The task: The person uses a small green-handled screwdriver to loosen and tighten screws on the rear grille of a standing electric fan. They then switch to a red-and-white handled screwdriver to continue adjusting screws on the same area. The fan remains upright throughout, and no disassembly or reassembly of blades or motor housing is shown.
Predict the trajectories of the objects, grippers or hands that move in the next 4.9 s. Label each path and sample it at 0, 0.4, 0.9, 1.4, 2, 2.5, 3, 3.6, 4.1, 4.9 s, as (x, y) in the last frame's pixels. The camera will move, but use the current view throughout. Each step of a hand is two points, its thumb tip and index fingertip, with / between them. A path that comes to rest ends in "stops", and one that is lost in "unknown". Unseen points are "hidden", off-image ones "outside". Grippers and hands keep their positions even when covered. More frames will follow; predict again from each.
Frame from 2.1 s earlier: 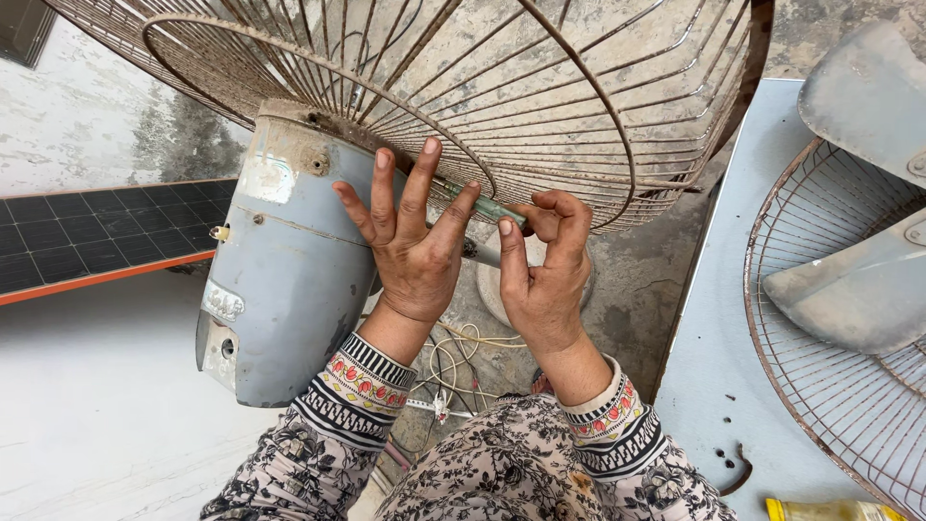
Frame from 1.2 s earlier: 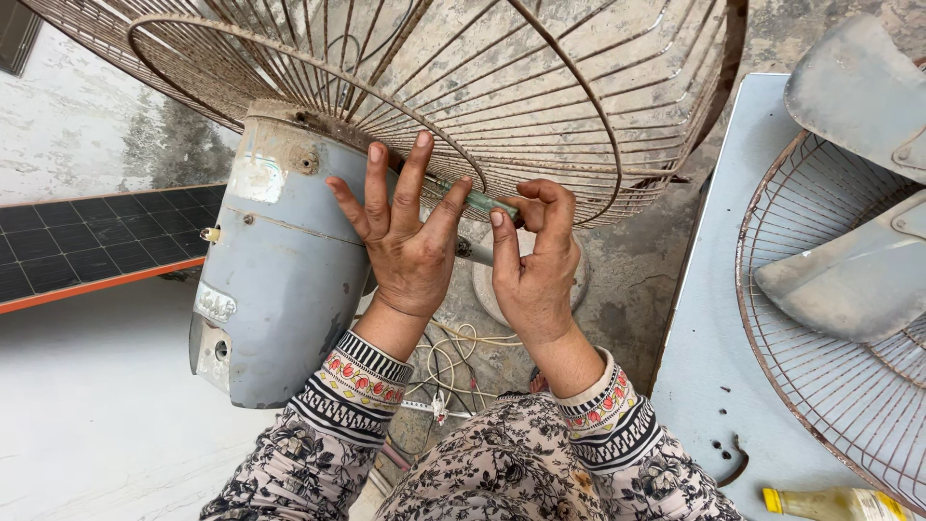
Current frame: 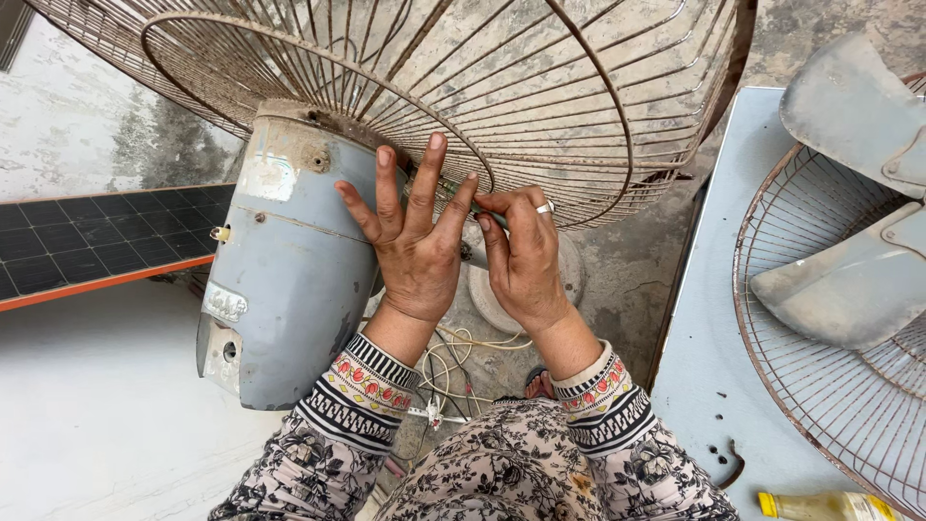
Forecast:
right hand: (482, 213)/(483, 200) (483, 207)/(502, 195) (488, 207)/(494, 200) (482, 217)/(505, 201) (473, 219)/(477, 204) (479, 221)/(491, 200) stops

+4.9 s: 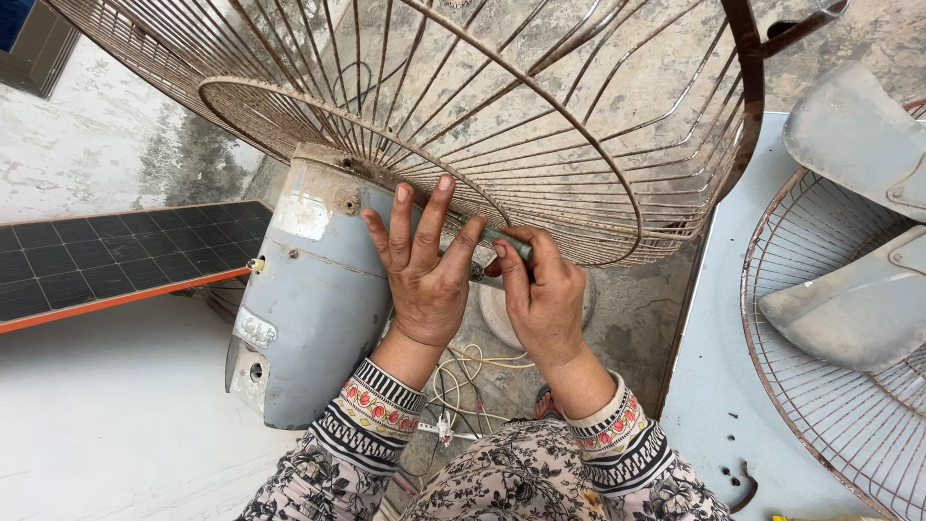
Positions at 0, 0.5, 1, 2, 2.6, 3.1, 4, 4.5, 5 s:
left hand: (467, 234)/(483, 218) (477, 236)/(484, 218) stops

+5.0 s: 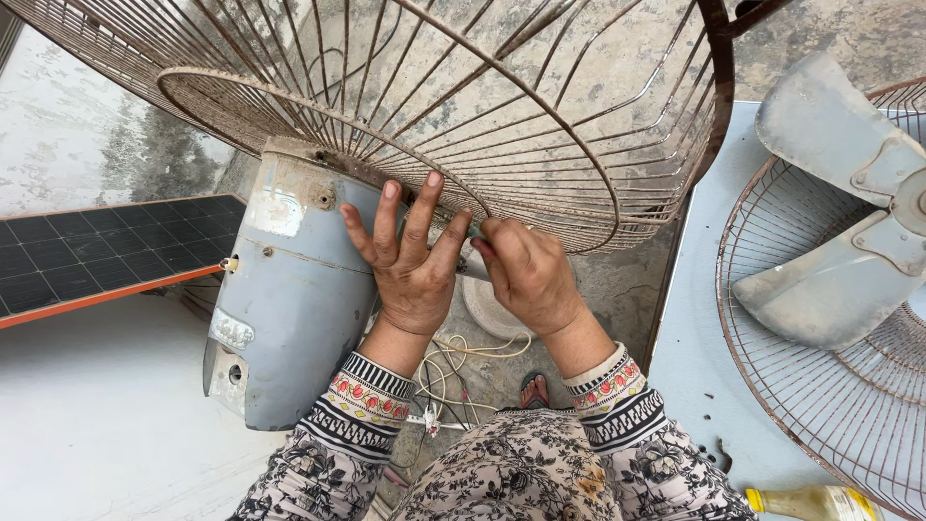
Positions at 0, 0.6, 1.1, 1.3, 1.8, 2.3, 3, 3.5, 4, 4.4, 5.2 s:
left hand: (466, 223)/(470, 217) (458, 217)/(464, 207) (460, 221)/(469, 204) (461, 222)/(470, 203) (460, 216)/(463, 208) stops
right hand: (474, 240)/(486, 224) (480, 240)/(498, 232) (483, 242)/(490, 224) (479, 244)/(488, 226) (485, 239)/(501, 210) (492, 234)/(509, 203) (485, 246)/(478, 229) (487, 223)/(481, 209) (472, 228)/(483, 195) (482, 218)/(493, 188) (481, 224)/(482, 203)

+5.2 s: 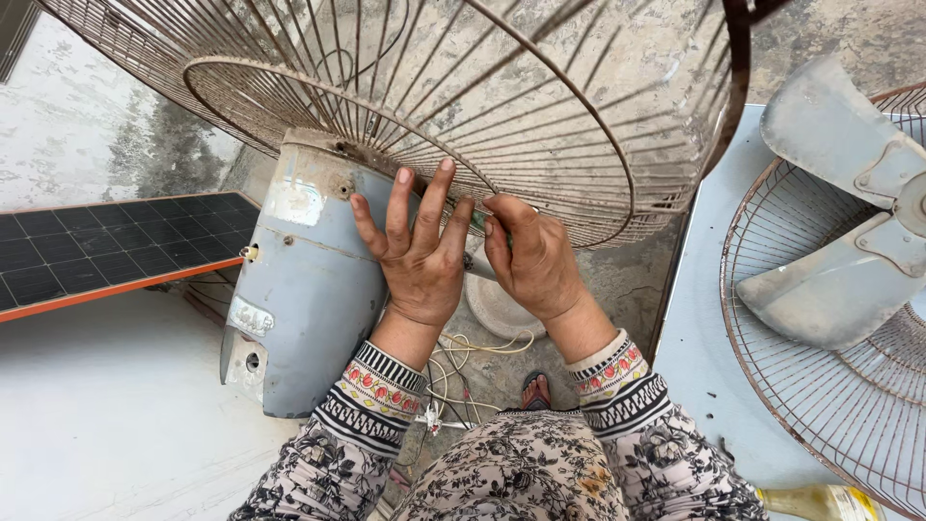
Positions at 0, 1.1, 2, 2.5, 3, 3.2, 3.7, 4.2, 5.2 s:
small translucent green screwdriver: (477, 219) (571, 249) (804, 393) (825, 402) (796, 392) (765, 385) (725, 390) (712, 391) (735, 421)
grey four-blade fan propeller: (910, 204) (910, 204) (910, 204) (910, 204) (910, 204) (910, 204) (910, 204) (910, 204) outside
left hand: (467, 212)/(468, 202) (584, 250)/(594, 237) (868, 428)/(880, 420) (869, 434)/(880, 428) (830, 413)/(825, 409) (792, 393)/(785, 389) (746, 384)/(740, 378) (756, 377)/(762, 362) (764, 184)/(788, 168)
right hand: (490, 221)/(493, 200) (624, 265)/(653, 244) outside outside (887, 449)/(898, 448) (849, 430)/(858, 428) (790, 422)/(798, 419) (808, 414)/(843, 416) (828, 235)/(831, 223)

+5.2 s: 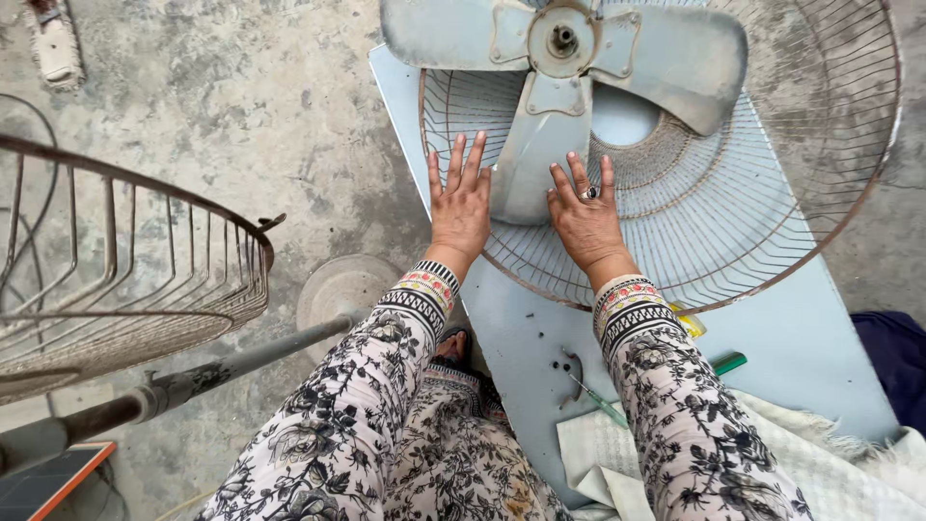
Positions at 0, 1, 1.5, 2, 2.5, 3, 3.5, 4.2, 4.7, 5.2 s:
red-and-white flag-pattern screwdriver: hidden hidden (572, 102) (572, 102) (551, 126) (537, 219) (451, 423) outside outside outside
grey four-blade fan propeller: (563, 41) outside (638, 37) (608, 53) (598, 54) (621, 64) (295, 312) stops
left hand: (478, 196)/(487, 169) (504, 186)/(508, 163) (540, 170)/(534, 141) (571, 137)/(535, 117) (548, 160)/(527, 149) (526, 247)/(505, 245) (474, 405)/(439, 382) outside outside outside
right hand: (558, 207)/(555, 193) (646, 111)/(658, 103) (687, 176)/(697, 152) (705, 193)/(711, 178) (700, 211)/(695, 196) (642, 237)/(650, 220) (476, 385)/(455, 371) outside outside outside

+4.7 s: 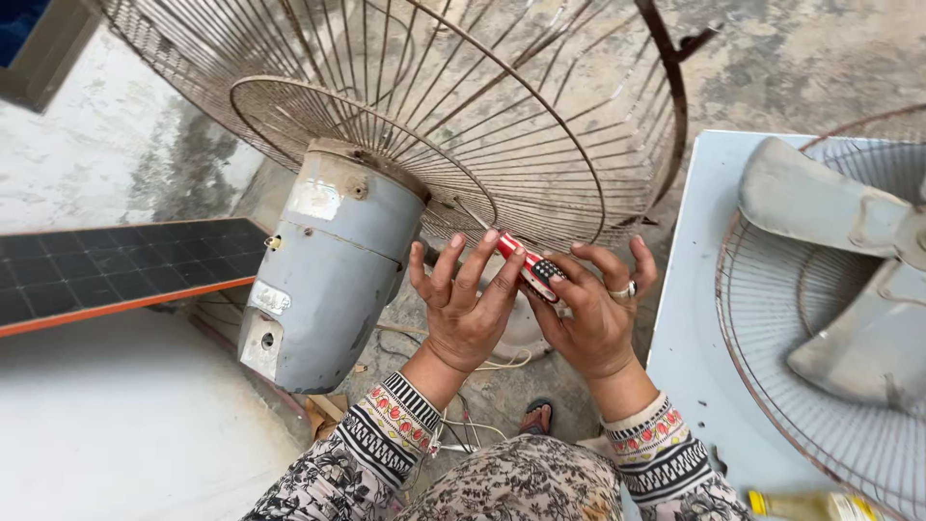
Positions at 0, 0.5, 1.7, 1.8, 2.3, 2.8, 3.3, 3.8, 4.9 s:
red-and-white flag-pattern screwdriver: (512, 250) (496, 221) (503, 216) (505, 214) (512, 208) (516, 199) stops
left hand: (520, 271)/(526, 251) (500, 246)/(504, 236) (498, 238)/(491, 226) (498, 236)/(493, 223) (498, 232)/(495, 211) (490, 222)/(494, 202) (490, 221)/(493, 202) (497, 219)/(497, 194) (498, 219)/(498, 197)
right hand: (530, 285)/(555, 283) (516, 263)/(530, 261) (521, 249)/(537, 251) (523, 247)/(536, 249) (517, 238)/(532, 232) (528, 230)/(541, 225) (527, 229)/(544, 223) (514, 239)/(537, 197) (511, 248)/(535, 194)

